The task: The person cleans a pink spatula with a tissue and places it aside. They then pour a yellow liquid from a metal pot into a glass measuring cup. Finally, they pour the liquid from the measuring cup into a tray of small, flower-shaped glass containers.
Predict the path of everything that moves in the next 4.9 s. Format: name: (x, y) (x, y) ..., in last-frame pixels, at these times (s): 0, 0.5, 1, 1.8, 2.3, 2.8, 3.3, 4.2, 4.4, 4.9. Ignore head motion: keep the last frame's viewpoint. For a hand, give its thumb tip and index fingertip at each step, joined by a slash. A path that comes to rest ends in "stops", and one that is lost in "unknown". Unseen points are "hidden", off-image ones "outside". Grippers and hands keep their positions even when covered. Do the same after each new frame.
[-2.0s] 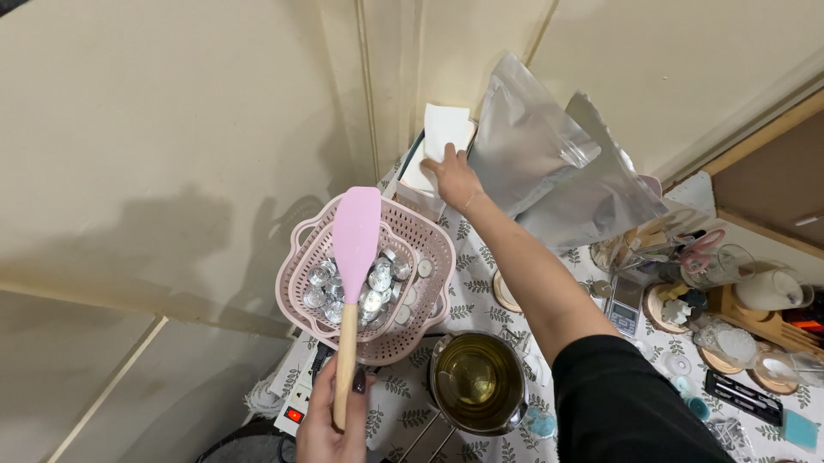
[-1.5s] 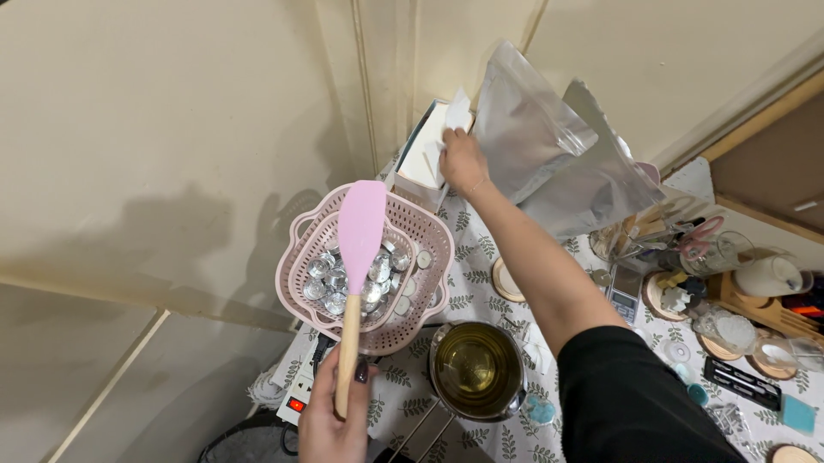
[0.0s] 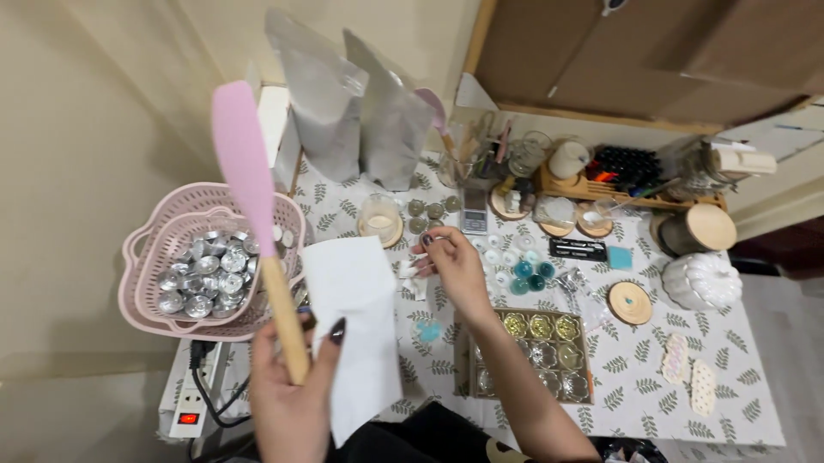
pink spatula with wooden handle: (265, 244) (271, 250) (443, 220) (449, 242) (378, 247) (363, 252) (400, 296) (384, 288) (417, 288) (446, 294)
white tissue sheet: (355, 328) (359, 323) (486, 298) (499, 316) (474, 350) (432, 335) (450, 261) (478, 219) (445, 232) (479, 240)
small crumpled white tissue: (412, 275) (410, 272) (618, 322) (635, 357) stops
left hand: (335, 341)/(306, 323) (343, 338)/(318, 318) (472, 311)/(453, 289) (493, 327)/(474, 300) (423, 333)/(425, 313) (394, 334)/(379, 308) (375, 359)/(364, 353) (372, 357)/(365, 351) (399, 355)/(387, 339) (423, 366)/(415, 372)
right hand: (435, 251)/(427, 248) (420, 281)/(422, 281) (619, 340)/(618, 336) (517, 336)/(495, 321) (474, 314)/(467, 329) (451, 297)/(428, 306) (499, 236)/(445, 236) (496, 244)/(479, 234) (476, 262)/(449, 250) (481, 248)/(466, 236)

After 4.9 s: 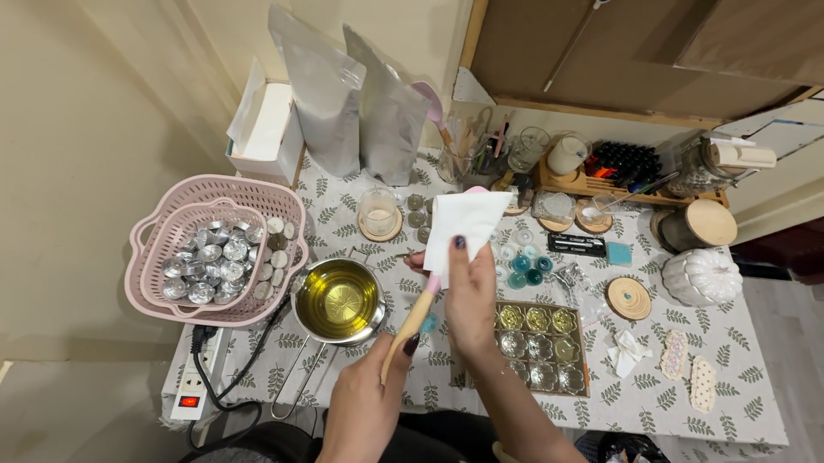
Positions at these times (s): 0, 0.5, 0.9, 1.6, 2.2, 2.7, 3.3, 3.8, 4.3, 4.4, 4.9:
pink spatula with wooden handle: (433, 282) (438, 298) (422, 293) (424, 292) (368, 278) (422, 306) (422, 304) (398, 304) (430, 332) (404, 325) (417, 300)
white tissue sheet: (463, 226) (505, 217) (427, 248) (416, 268) (524, 196) (485, 234) (434, 250) (514, 222) (481, 237) (515, 231) (466, 279)
left hand: (407, 351)/(400, 357) (400, 361)/(388, 353) (394, 357)/(387, 367) (390, 339)/(404, 378) (338, 326)/(367, 369) (380, 350)/(388, 397) (394, 356)/(379, 331) (370, 364)/(359, 340) (384, 370)/(381, 418) (365, 365)/(369, 406) (393, 346)/(377, 334)
right hand: (464, 234)/(451, 223) (525, 213)/(506, 225) (468, 238)/(440, 230) (471, 246)/(453, 252) (548, 195)/(528, 190) (493, 215)/(472, 214) (490, 239)/(467, 237) (537, 222)/(516, 216) (513, 229)/(491, 226) (537, 224)/(518, 217) (494, 248)/(476, 248)

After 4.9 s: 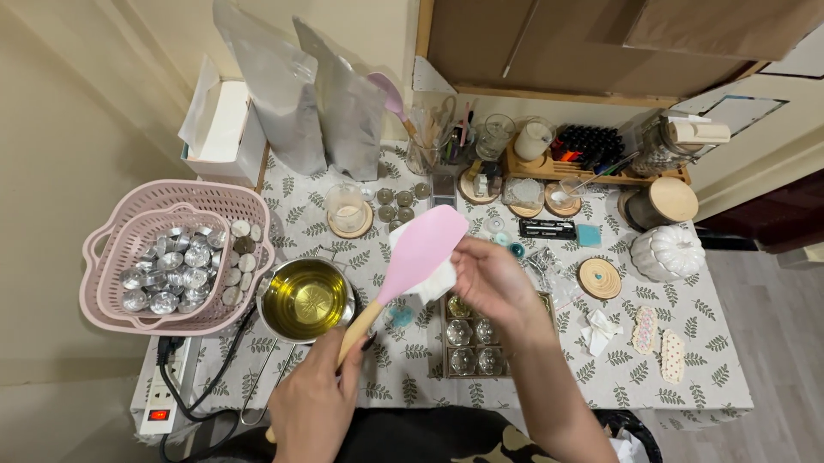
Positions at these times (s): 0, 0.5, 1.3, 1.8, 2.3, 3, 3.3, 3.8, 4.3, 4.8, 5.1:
pink spatula with wooden handle: (384, 297) (398, 322) (373, 320) (355, 329) (370, 323) (427, 246) (485, 90) (459, 56) (427, 123) (421, 132) (421, 132)
white tissue sheet: (433, 273) (407, 230) (410, 307) (443, 237) (451, 250) (451, 281) (485, 129) (459, 62) (431, 167) (398, 288) (373, 304)
left hand: (360, 345)/(344, 334) (363, 361)/(377, 403) (337, 355)/(338, 401) (329, 373)/(346, 395) (347, 368)/(328, 352) (422, 308)/(403, 277) (389, 300)/(358, 263) (325, 323)/(296, 296) (329, 318)/(301, 287) (394, 316)/(362, 278) (354, 315)/(356, 304)
right hand: (459, 239)/(442, 241) (458, 227)/(438, 222) (435, 266)/(419, 265) (465, 223)/(452, 229) (472, 237)/(458, 238) (431, 265)/(421, 258) (483, 104)/(480, 93) (455, 66)/(456, 55) (428, 134)/(431, 124) (413, 278)/(404, 268) (408, 304)/(408, 295)

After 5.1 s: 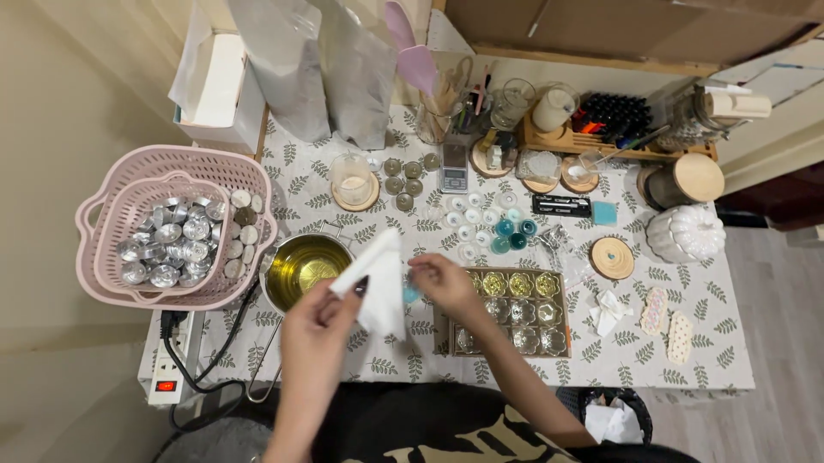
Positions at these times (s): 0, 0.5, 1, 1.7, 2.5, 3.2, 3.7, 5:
white tissue sheet: (377, 282) (347, 272) (445, 263) (519, 243) (524, 243) (485, 306) (478, 289) (609, 318)
small crumpled white tissue: (609, 311) (609, 311) (609, 311) (609, 311) (609, 311) (609, 311) (609, 311) (624, 302)
small blue silicone mold: (411, 291) (404, 286) (599, 231) (615, 172) (621, 176) stops
left hand: (357, 294)/(359, 281) (321, 287)/(326, 276) (434, 267)/(431, 255) (530, 241)/(519, 229) (527, 235)/(529, 230) (479, 289)/(480, 283) (489, 290)/(481, 279) (574, 275)/(567, 258)
right hand: (412, 276)/(411, 265) (400, 304)/(415, 269) (585, 243)/(609, 220) (610, 186)/(624, 162) (600, 213)/(576, 206) (520, 288)/(512, 278) (512, 282)/(502, 271) (627, 307)/(634, 289)

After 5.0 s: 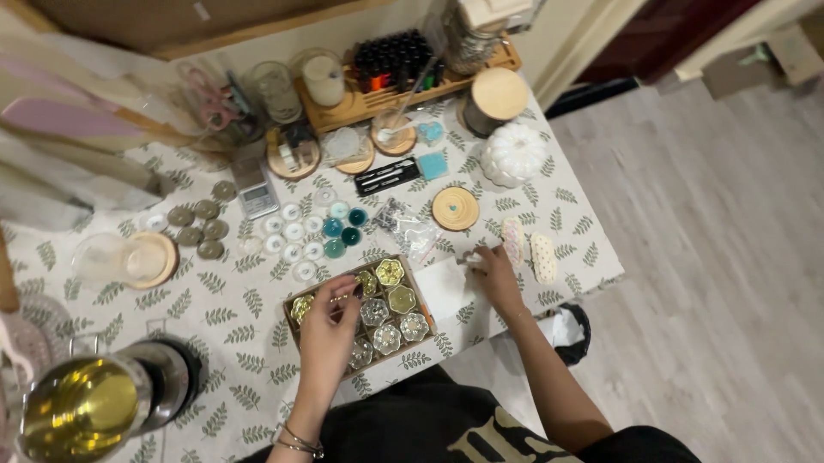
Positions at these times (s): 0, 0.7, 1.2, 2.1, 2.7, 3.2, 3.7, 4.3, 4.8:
small crumpled white tissue: (475, 261) (625, 336) hidden hidden hidden hidden hidden hidden hidden
left hand: (356, 299)/(351, 278) (559, 302)/(560, 287) (673, 287)/(672, 284) (691, 274)/(687, 269) (563, 276)/(554, 261) (333, 357)/(323, 338) (234, 382)/(263, 375) (290, 357)/(293, 351) (283, 363)/(308, 351)
right hand: (474, 269)/(475, 247) (618, 338)/(618, 335) (590, 308)/(588, 306) (653, 298)/(644, 288) (620, 275)/(602, 271) (479, 270)/(463, 268) (375, 284)/(362, 284) (427, 251)/(414, 261) (452, 253)/(443, 254)

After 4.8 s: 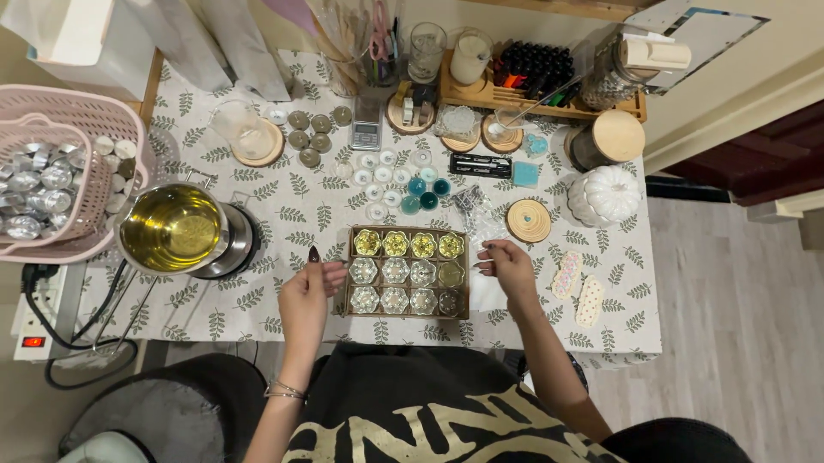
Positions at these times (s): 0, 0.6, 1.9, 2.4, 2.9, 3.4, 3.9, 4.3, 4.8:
clear measuring cup: (246, 132) (246, 132) (206, 120) (213, 127) (247, 166) (267, 185) (271, 191) stops
round wooden coaster: (257, 143) (257, 143) (222, 137) (227, 144) (259, 181) (277, 195) stops
metal pot with long handle: (171, 229) (171, 229) (191, 234) (191, 237) (178, 231) (172, 229) (179, 216) (179, 197) (190, 185)
left hand: (316, 263)/(337, 267) (277, 297)/(286, 292) (125, 300)/(158, 318) (126, 303)/(161, 320) (112, 294)/(152, 312) (112, 291)/(134, 313) (126, 285)/(157, 303) (137, 267)/(174, 284) (151, 251)/(194, 276)
right hand: (493, 248)/(484, 247) (452, 234)/(443, 232) (208, 157)/(226, 115) (205, 159)/(231, 119) (238, 198)/(266, 150) (256, 214)/(276, 166) (296, 221)/(307, 197) (337, 251)/(338, 233) (349, 256)/(345, 239)

